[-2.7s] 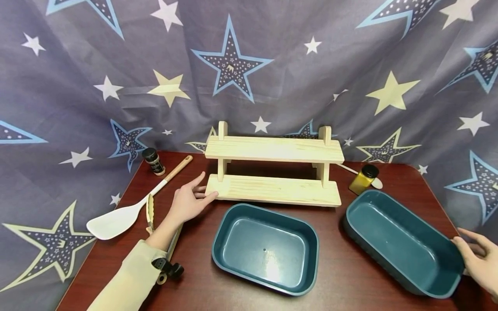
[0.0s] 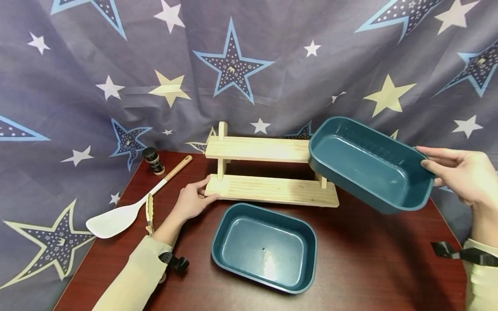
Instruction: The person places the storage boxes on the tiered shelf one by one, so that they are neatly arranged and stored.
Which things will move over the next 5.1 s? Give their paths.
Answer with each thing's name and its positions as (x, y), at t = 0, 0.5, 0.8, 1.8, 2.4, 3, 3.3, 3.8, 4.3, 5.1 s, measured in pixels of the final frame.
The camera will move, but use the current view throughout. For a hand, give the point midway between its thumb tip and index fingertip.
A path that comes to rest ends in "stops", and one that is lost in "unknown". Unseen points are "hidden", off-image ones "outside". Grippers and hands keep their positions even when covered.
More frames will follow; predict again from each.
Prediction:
teal plastic storage box: (371, 164) (339, 151) (324, 150) (285, 147) (280, 144) stops
right hand: (413, 151) (378, 137) (362, 134) (320, 133) (313, 131) stops

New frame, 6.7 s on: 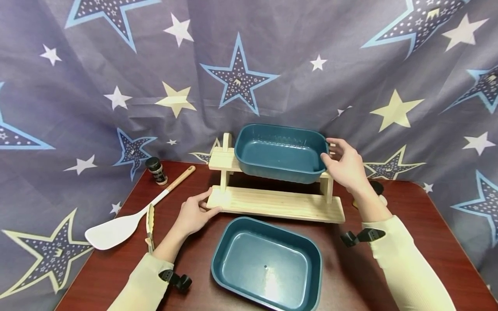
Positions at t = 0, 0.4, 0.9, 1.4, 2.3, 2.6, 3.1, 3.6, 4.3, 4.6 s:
right hand: (319, 146) (319, 145) (318, 147) (319, 146) (321, 148) (322, 148) (324, 147) (340, 168) (329, 229) (317, 239)

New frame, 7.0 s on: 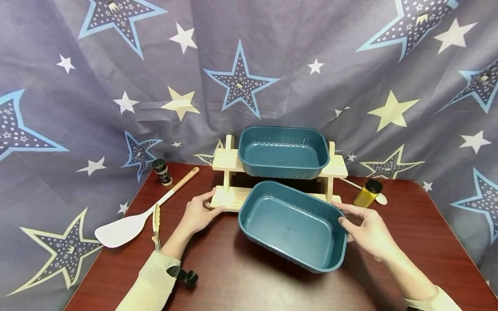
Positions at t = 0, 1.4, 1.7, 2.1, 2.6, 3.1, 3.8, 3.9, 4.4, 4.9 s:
teal plastic storage box: (293, 227) (281, 208) (280, 204) (279, 202) stops
right hand: (328, 209) (315, 192) (314, 189) (313, 188) (313, 187) (313, 187) (314, 187) (314, 187) (312, 193) (314, 193)

